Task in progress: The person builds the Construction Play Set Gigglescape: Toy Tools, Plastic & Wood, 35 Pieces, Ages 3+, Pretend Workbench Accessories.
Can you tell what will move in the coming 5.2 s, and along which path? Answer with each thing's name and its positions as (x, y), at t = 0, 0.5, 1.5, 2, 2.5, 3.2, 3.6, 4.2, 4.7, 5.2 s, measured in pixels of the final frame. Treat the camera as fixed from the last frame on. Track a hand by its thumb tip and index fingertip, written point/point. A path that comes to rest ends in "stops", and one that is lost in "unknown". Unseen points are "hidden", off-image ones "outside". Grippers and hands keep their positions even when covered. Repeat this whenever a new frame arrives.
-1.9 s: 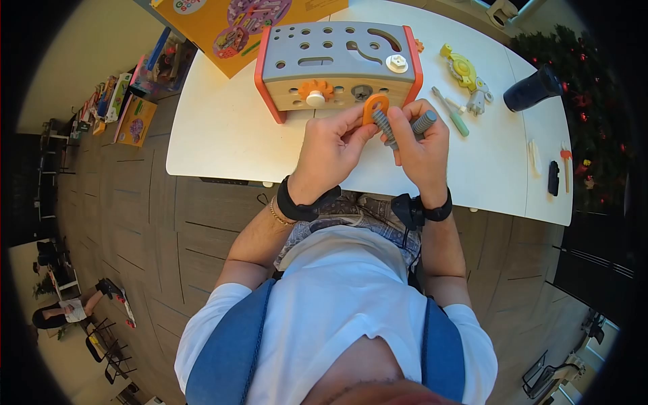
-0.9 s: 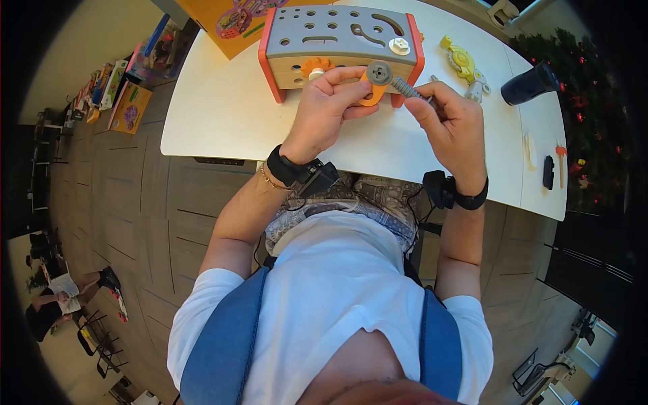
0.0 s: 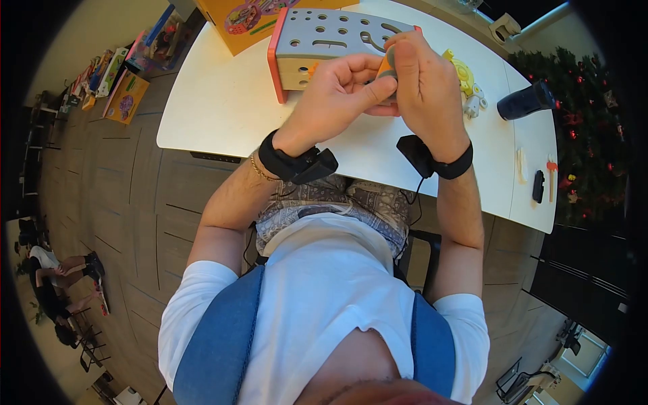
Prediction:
orange connector plate: (385, 69) (348, 19) (340, 22) (339, 24) (341, 21) (346, 29) stops
gray toy screw: (388, 79) (349, 18) (345, 19) (345, 20) (348, 20) (341, 12) stops
gray toy screw: (391, 58) (350, 2) (348, 2) (340, 0) stops
green-handled toy screwdriver: (465, 110) (465, 110) (449, 115) outside outside outside outside outside outside outside
left hand: (388, 79)/(399, 61) (352, 7)/outside (347, 8)/(347, 6) (347, 13)/(344, 8) (349, 13)/(351, 11) outside outside outside outside outside
right hand: (383, 46)/(389, 45) outside/(348, 8) (446, 128)/(464, 129) outside outside outside outside outside outside outside

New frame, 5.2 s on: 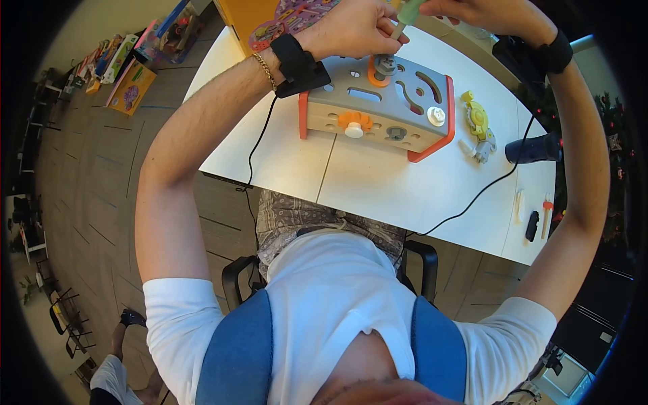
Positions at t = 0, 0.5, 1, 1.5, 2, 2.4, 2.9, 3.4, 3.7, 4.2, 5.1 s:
green-handled toy screwdriver: (406, 17) (405, 20) (398, 20) (411, 13) (410, 17) (408, 20) (409, 10) (419, 21) stops
left hand: (396, 43)/(394, 38) (395, 44)/(394, 39) (407, 46)/(401, 33) (412, 42)/(410, 29) (413, 42)/(408, 30) (411, 41)/(404, 31) (414, 34)/(408, 23) (416, 51)/(417, 30) stops
right hand: (421, 16)/(429, 7) (416, 4)/outside (422, 14)/(411, 4) (434, 4)/outside (420, 12)/(424, 3) (397, 10)/(413, 12) (428, 1)/outside (442, 16)/(421, 6) (445, 18)/(421, 12) (445, 23)/(427, 10) (449, 16)/(420, 9)

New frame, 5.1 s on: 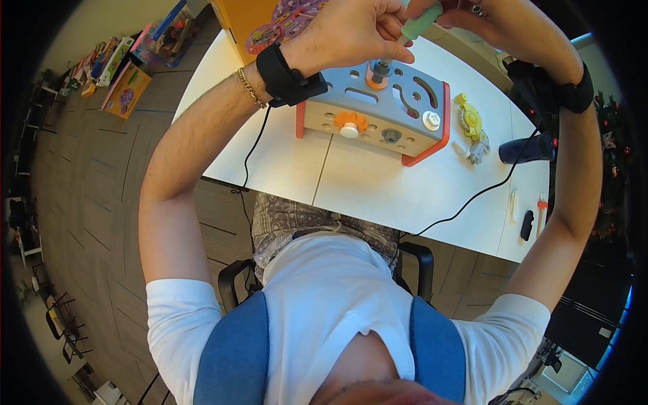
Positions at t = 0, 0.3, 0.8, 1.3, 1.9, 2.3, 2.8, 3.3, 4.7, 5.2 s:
green-handled toy screwdriver: (415, 27) (415, 28) (413, 29) (417, 31) (413, 39) (411, 42) (413, 42) (414, 41) (502, 119) (464, 161)
left hand: (407, 57)/(407, 34) (409, 54)/(408, 33) (401, 61)/(401, 45) (399, 61)/(402, 49) (396, 67)/(397, 53) (393, 70)/(396, 53) (396, 73)/(399, 58) (393, 75)/(397, 59) (332, 89)/(330, 35) (329, 94)/(328, 43)
right hand: (440, 21)/(413, 14) (442, 23)/(442, 11) (425, 18)/outside (431, 39)/(426, 18) (424, 22)/(433, 10) (423, 31)/(421, 18) (428, 35)/(430, 20) (422, 26)/(430, 17) (509, 135)/(510, 131) (464, 169)/(475, 171)

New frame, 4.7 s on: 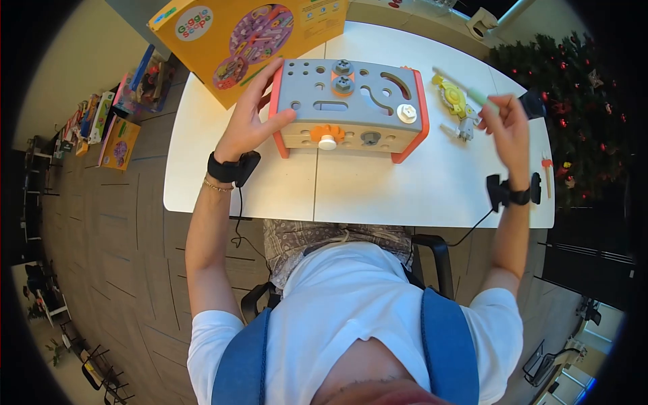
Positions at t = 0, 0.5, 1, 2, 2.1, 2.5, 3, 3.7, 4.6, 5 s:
toy workbench with red ends: (347, 106) (346, 107) (347, 110) (344, 113) (343, 113) (343, 116) (345, 111) (329, 117) (317, 86) (317, 86)
orange connector plate: (342, 80) (342, 80) (342, 80) (342, 80) (342, 80) (342, 80) (340, 86) (335, 109) (326, 68) (326, 68)
gray toy screw: (342, 84) (342, 84) (342, 84) (342, 84) (342, 84) (342, 84) (341, 90) (331, 112) (327, 71) (327, 71)
gray toy screw: (342, 67) (342, 67) (342, 67) hidden hidden hidden (340, 71) (342, 94) (323, 56) (323, 56)
green-handled toy screwdriver: (470, 91) (448, 142) (437, 150) stops
yellow and gray toy saw: (456, 104) (456, 104) (460, 99) (291, 57) (290, 58) (292, 66) (283, 62) (405, 85) (376, 49) (376, 49)
orange toy gear: hidden (416, 73) (416, 73) hidden hidden hidden hidden hidden (397, 70) (411, 113)
white toy bolt: (449, 131) (449, 131) (449, 131) (449, 131) (449, 131) (449, 131) (449, 131) (449, 131) (433, 119) (426, 114)
left hand: (294, 109)/(280, 58) (292, 115)/(279, 66) (295, 118)/(280, 69) (293, 116)/(273, 73) (294, 117)/(274, 73) (294, 117)/(275, 75) (236, 61)/(277, 55) (234, 111)/(253, 93) (268, 162)/(260, 143) (322, 167)/(329, 162)
right hand: (485, 104)/(486, 99) (452, 150)/(463, 148) (470, 114)/(481, 112) (274, 70)/(259, 45) (277, 69)/(261, 43) (289, 71)/(271, 48) (387, 147)/(409, 161) (392, 189)/(397, 145) (407, 65)/(416, 66) (409, 115)/(424, 109)

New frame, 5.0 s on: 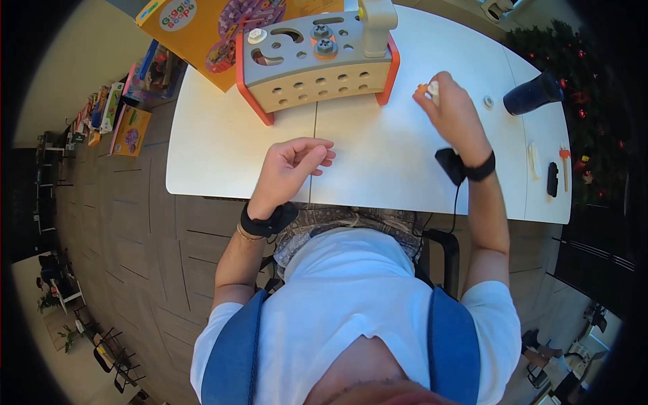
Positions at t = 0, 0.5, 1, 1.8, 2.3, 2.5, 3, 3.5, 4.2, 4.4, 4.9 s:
toy workbench with red ends: (318, 63) (318, 63) (318, 63) (320, 58) (348, 66) (333, 55) (355, 71) (378, 86) (379, 94) (378, 93) (376, 99)
orange toy gear: (421, 91) (356, 131) (321, 115) (303, 83) (305, 71) (264, 46) (280, 68) (307, 91) (303, 96) (303, 97) (298, 101)
white toy bolt: (433, 91) (375, 126) (305, 132) (299, 92) (296, 80) (248, 56) (271, 78) (293, 102) (280, 107) (279, 107) (272, 110)
whitish toy nut: (488, 102) (488, 102) (488, 102) (488, 102) (486, 101) (484, 91) (358, 74) (344, 89) (339, 93) (335, 92) (333, 95)
left hand: (322, 147)/(331, 143) (342, 125)/(348, 121) (303, 121)/(303, 108) (275, 97)/(310, 86) (293, 116)/(313, 75) (296, 102)/(241, 36) (306, 115)/(260, 57) (331, 142)/(287, 79) (328, 152)/(288, 84) (328, 152)/(287, 86) (325, 157)/(284, 87)
right hand: (417, 92)/(433, 87) (378, 124)/(374, 107) (324, 129)/(320, 101) (362, 98)/(380, 92) (484, 99)/(487, 97) (483, 89)/(480, 84) (361, 85)/(364, 61) (346, 93)/(346, 62) (340, 95)/(342, 79) (335, 75)/(341, 98) (341, 66)/(336, 103)

